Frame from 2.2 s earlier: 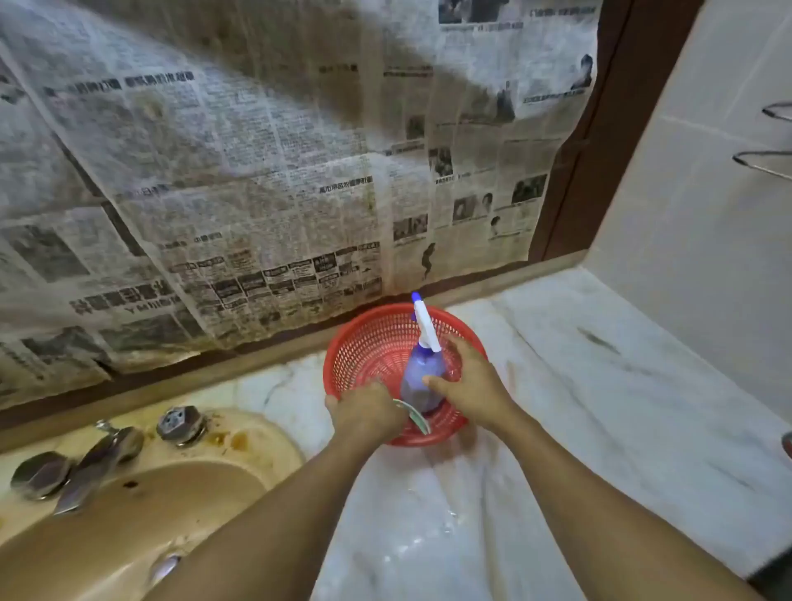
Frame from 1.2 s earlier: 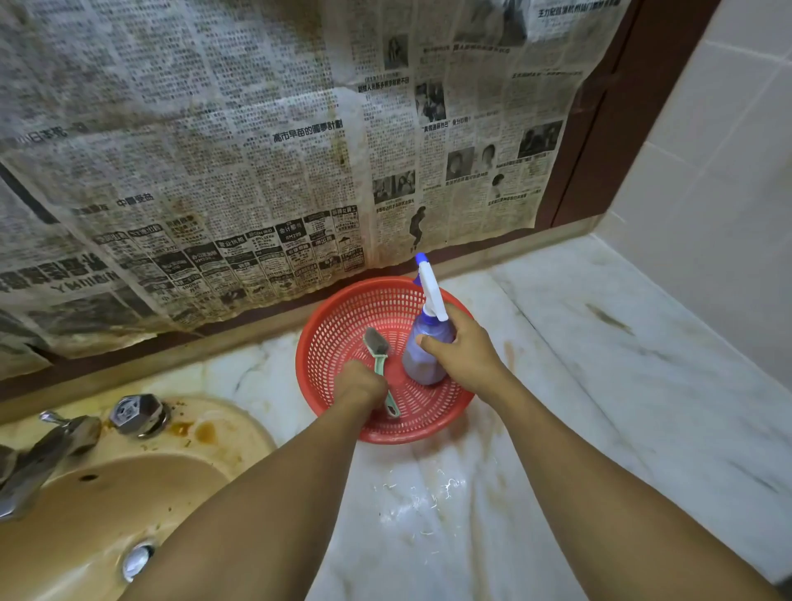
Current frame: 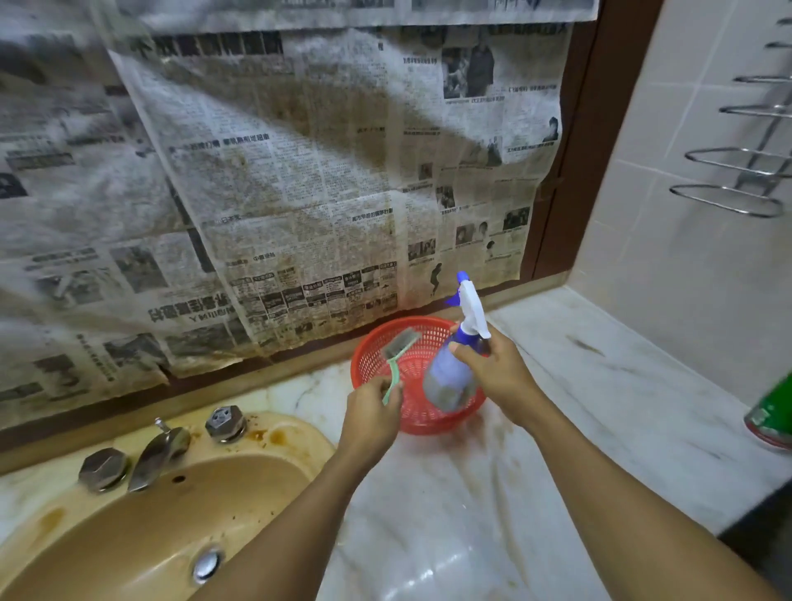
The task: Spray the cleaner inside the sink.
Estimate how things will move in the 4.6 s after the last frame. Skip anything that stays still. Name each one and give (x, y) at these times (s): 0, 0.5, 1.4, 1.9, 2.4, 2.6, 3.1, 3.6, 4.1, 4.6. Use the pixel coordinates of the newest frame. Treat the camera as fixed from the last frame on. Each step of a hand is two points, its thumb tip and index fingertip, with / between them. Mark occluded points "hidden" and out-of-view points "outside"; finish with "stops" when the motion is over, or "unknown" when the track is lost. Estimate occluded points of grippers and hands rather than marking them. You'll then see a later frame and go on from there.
purple spray bottle with white trigger head: (455, 366) (444, 559) (451, 549) (432, 552) outside outside outside outside outside outside
light green scrub brush: (394, 366) (374, 529) (388, 556) (383, 563) stops
left hand: (398, 383)/(396, 405) (374, 559)/(367, 574) (394, 585)/(377, 561) outside/(387, 535) outside/(278, 585) outside outside outside outside outside
right hand: (452, 348)/(454, 331) (440, 530)/(441, 513) (427, 521)/(439, 464) (407, 499)/(419, 464) outside/(235, 517) outside outside outside outside outside

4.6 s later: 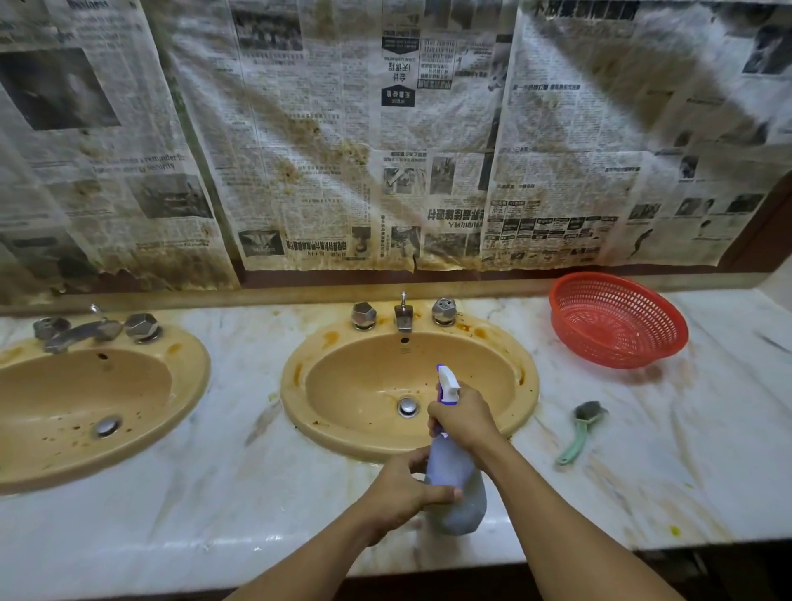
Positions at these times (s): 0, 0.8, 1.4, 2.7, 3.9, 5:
purple spray bottle with white trigger head: (452, 465) (483, 441) (495, 425) (375, 430) (342, 452) (368, 525)
left hand: (462, 489)/(454, 454) (489, 463)/(488, 442) (500, 446)/(499, 425) (382, 455)/(378, 422) (343, 481)/(346, 451) (383, 551)/(364, 512)
right hand: (435, 411)/(438, 410) (464, 390)/(466, 382) (480, 375)/(479, 379) (360, 388)/(364, 382) (306, 411)/(323, 397) (329, 485)/(336, 464)

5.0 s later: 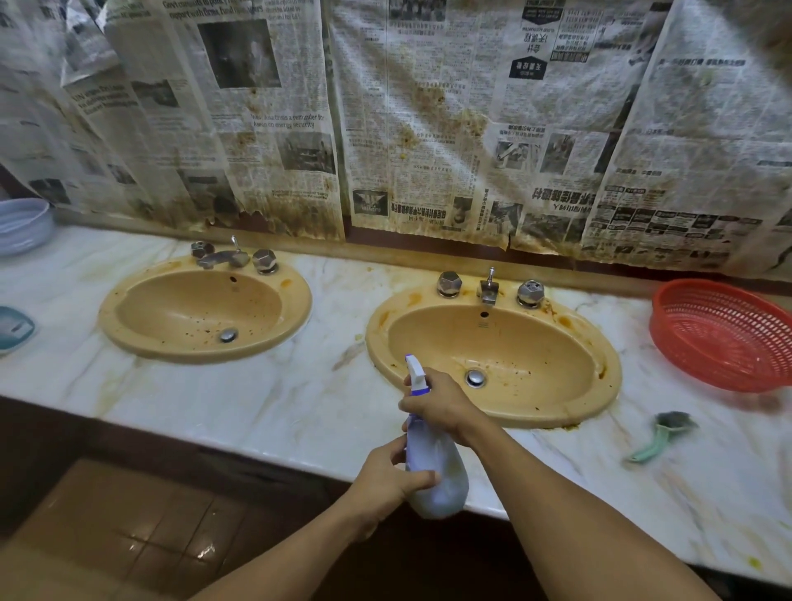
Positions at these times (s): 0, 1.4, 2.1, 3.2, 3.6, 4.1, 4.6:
purple spray bottle with white trigger head: (432, 451) (434, 524) (511, 527) (599, 541) (622, 500) (642, 455) (614, 416)
left hand: (443, 473)/(429, 442) (446, 557)/(434, 500) (526, 566)/(512, 514) (619, 574)/(602, 536) (645, 527)/(618, 495) (656, 478)/(647, 458) (626, 433)/(621, 418)
right hand: (404, 409)/(411, 396) (413, 459)/(411, 453) (487, 457)/(487, 437) (575, 470)/(557, 425) (611, 436)/(598, 414) (625, 401)/(614, 377) (596, 369)/(591, 338)

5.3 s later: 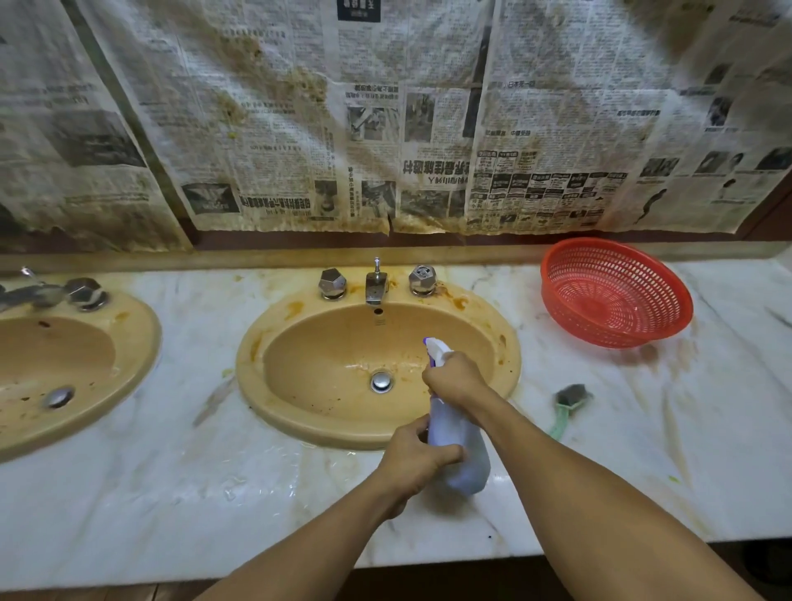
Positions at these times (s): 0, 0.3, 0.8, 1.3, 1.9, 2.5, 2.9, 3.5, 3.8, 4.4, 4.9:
purple spray bottle with white trigger head: (454, 431) (409, 425) (389, 462) (416, 465) (439, 455) (446, 459) (477, 463) (539, 467) (575, 428) (643, 381) (635, 394)
left hand: (462, 453)/(458, 431) (413, 449)/(410, 421) (389, 487)/(384, 468) (431, 483)/(420, 468) (464, 477)/(442, 456) (477, 483)/(462, 466) (521, 491)/(491, 467) (580, 501)/(551, 468) (605, 465)/(585, 418) (660, 416)/(682, 354) (629, 419)/(646, 379)
right hand: (434, 378)/(418, 354) (382, 375)/(371, 342) (347, 421)/(331, 406) (369, 431)/(354, 421) (392, 426)/(372, 422) (398, 435)/(385, 424) (436, 437)/(411, 432) (509, 415)/(481, 381) (568, 374)/(564, 343) (663, 337)/(681, 319) (647, 367)/(682, 334)

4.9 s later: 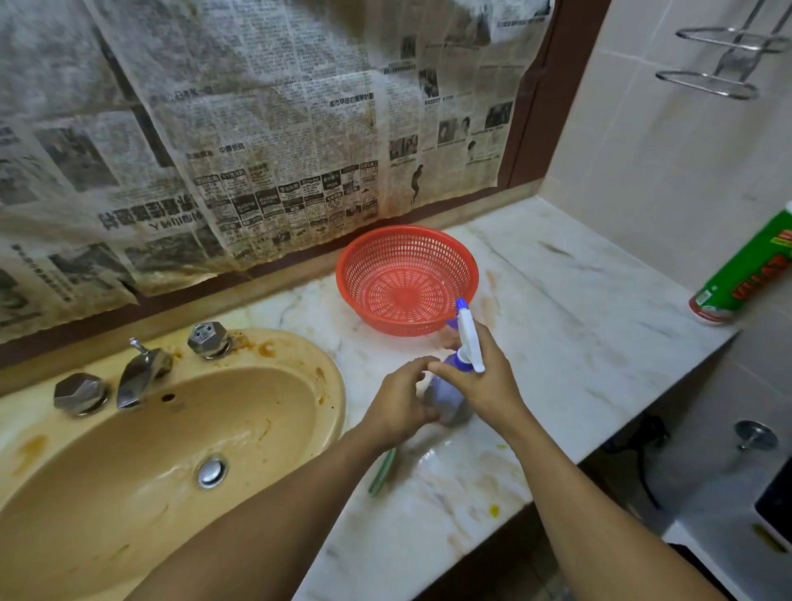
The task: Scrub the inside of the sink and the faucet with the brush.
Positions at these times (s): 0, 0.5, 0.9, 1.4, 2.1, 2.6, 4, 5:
light green scrub brush: (390, 455) (390, 455) (387, 439) (292, 424) (192, 372) (177, 354) (204, 417) (195, 519)
left hand: (442, 416)/(445, 369) (294, 474)/(289, 446) (208, 540)/(207, 506) (127, 585)/(128, 545) (26, 472)/(11, 444) (53, 457)/(54, 439) (79, 506)/(81, 476) (54, 561)/(91, 554)
right hand: (432, 365)/(453, 319) (427, 435)/(444, 426) (385, 433)/(402, 416) (299, 435)/(295, 424) (200, 375)/(199, 368) (189, 352)/(188, 351) (210, 417)/(208, 414) (198, 515)/(199, 511)

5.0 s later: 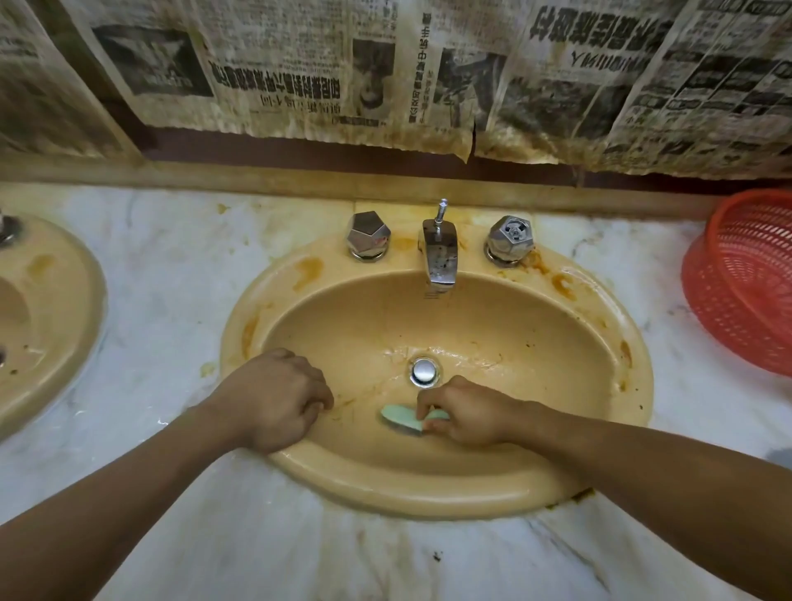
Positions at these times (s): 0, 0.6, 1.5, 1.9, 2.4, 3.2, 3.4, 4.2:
light green scrub brush: (420, 421) (360, 417) (402, 437) (525, 412) (480, 350) (414, 408) (405, 355) (367, 375)
left hand: (318, 399)/(333, 402) (311, 397)/(321, 372) (301, 393)/(303, 392) (309, 401)/(302, 408) (311, 401)/(307, 409) (289, 342)/(291, 304) (281, 338)/(283, 298) (275, 339)/(285, 298)
right hand: (428, 422)/(423, 415) (366, 422)/(362, 416) (406, 437)/(404, 437) (528, 409)/(527, 417) (497, 364)/(483, 347) (424, 409)/(419, 402) (413, 369)/(409, 354) (373, 379)/(372, 371)

